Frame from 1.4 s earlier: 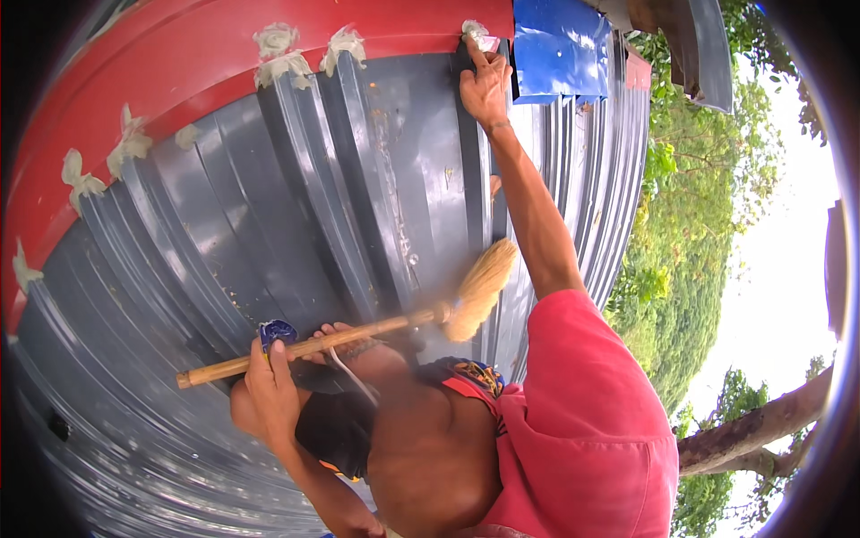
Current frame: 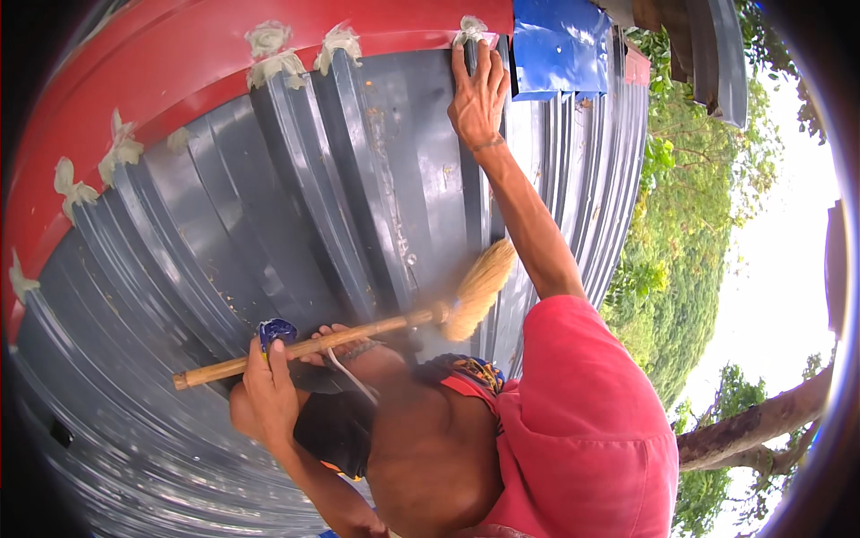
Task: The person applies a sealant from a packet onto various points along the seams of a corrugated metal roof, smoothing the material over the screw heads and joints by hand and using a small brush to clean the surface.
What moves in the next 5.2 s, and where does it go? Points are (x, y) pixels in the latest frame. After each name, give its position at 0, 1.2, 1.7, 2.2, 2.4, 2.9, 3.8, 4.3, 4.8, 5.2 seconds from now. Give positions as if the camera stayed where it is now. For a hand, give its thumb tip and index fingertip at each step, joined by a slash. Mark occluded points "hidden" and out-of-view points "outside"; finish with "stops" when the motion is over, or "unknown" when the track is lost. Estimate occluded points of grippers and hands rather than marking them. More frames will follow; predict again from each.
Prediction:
right hand: (467, 85)/(458, 45) (496, 71)/(473, 32) (459, 80)/(453, 47) (463, 78)/(469, 39) (446, 69)/(463, 28) (450, 70)/(467, 30) (465, 53)/(464, 15) (454, 65)/(468, 34) (441, 63)/(466, 33) (421, 62)/(438, 26)

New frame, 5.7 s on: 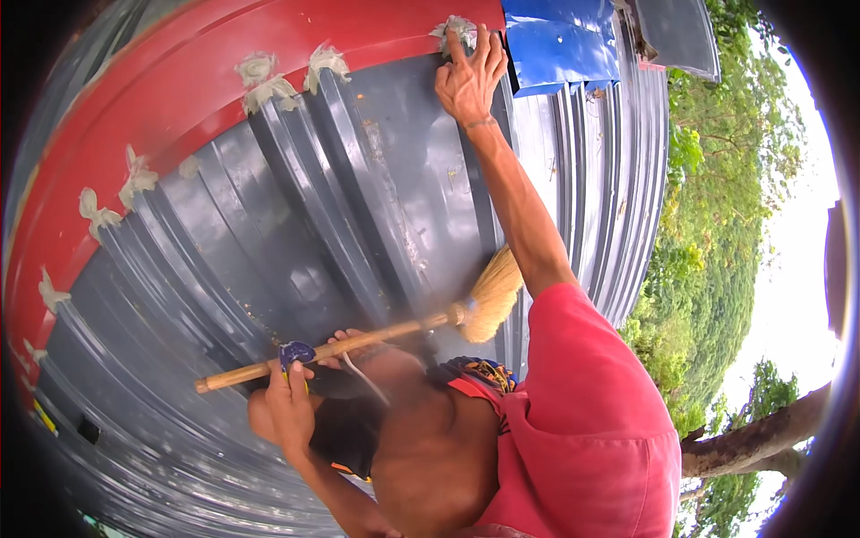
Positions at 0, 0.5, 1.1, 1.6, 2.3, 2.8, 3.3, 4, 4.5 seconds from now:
yellow and blue sealant packet: (296, 360) (298, 355) (283, 375) (240, 451) (244, 435) (218, 469) outside hidden hidden
left hand: (296, 364)/(301, 364) (298, 358)/(304, 358) (282, 376)/(292, 372) (229, 449)/(236, 434) (243, 429)/(216, 421) (206, 471)/(195, 461) outside (375, 430)/(376, 478) outside
right hand: (449, 66)/(450, 30) (436, 74)/(450, 36) (379, 187)/(375, 127) (305, 284)/(261, 244) (258, 393)/(218, 336) (239, 352)/(214, 289) (239, 289)/(199, 250) (659, 157)/(737, 123) outside

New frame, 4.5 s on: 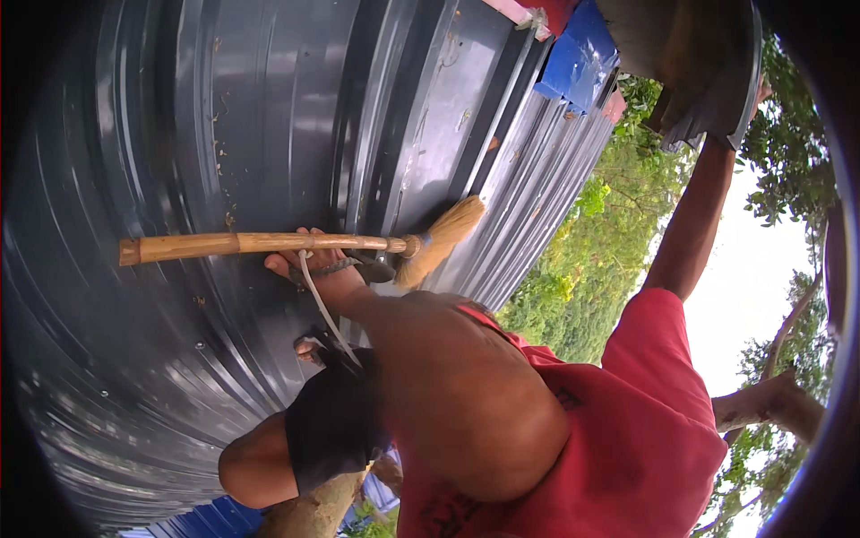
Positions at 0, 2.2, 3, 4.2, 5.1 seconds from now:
yellow and blue sealant packet: hidden (687, 38) (663, 69) (661, 166) (647, 206)
left hand: (287, 514)/outside (714, 50)/(681, 21) (673, 77)/(640, 54) (665, 164)/(654, 157) (644, 215)/(640, 206)
right hand: (685, 86)/(712, 89) (640, 221)/(666, 177) (510, 446)/(505, 434) (646, 420)/(652, 413) (615, 362)/(615, 357)

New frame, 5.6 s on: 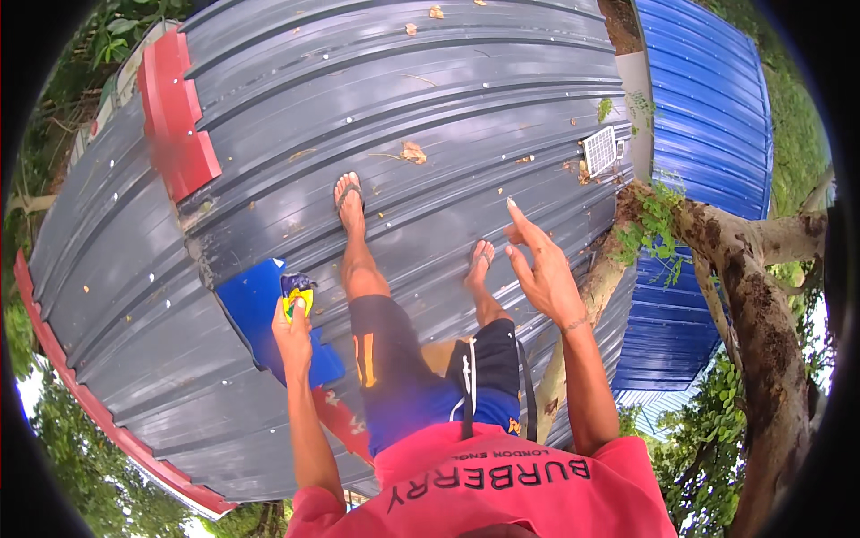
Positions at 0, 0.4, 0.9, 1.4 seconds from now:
yellow and blue sealant packet: (297, 297) (334, 164) (378, 125) (416, 112)
left hand: (303, 298)/(306, 296) (328, 169)/(338, 175) (381, 131)/(386, 130) (405, 121)/(409, 127)
right hand: (516, 251)/(518, 204) (433, 210)/(461, 167) (385, 125)/(428, 114) (407, 110)/(445, 105)

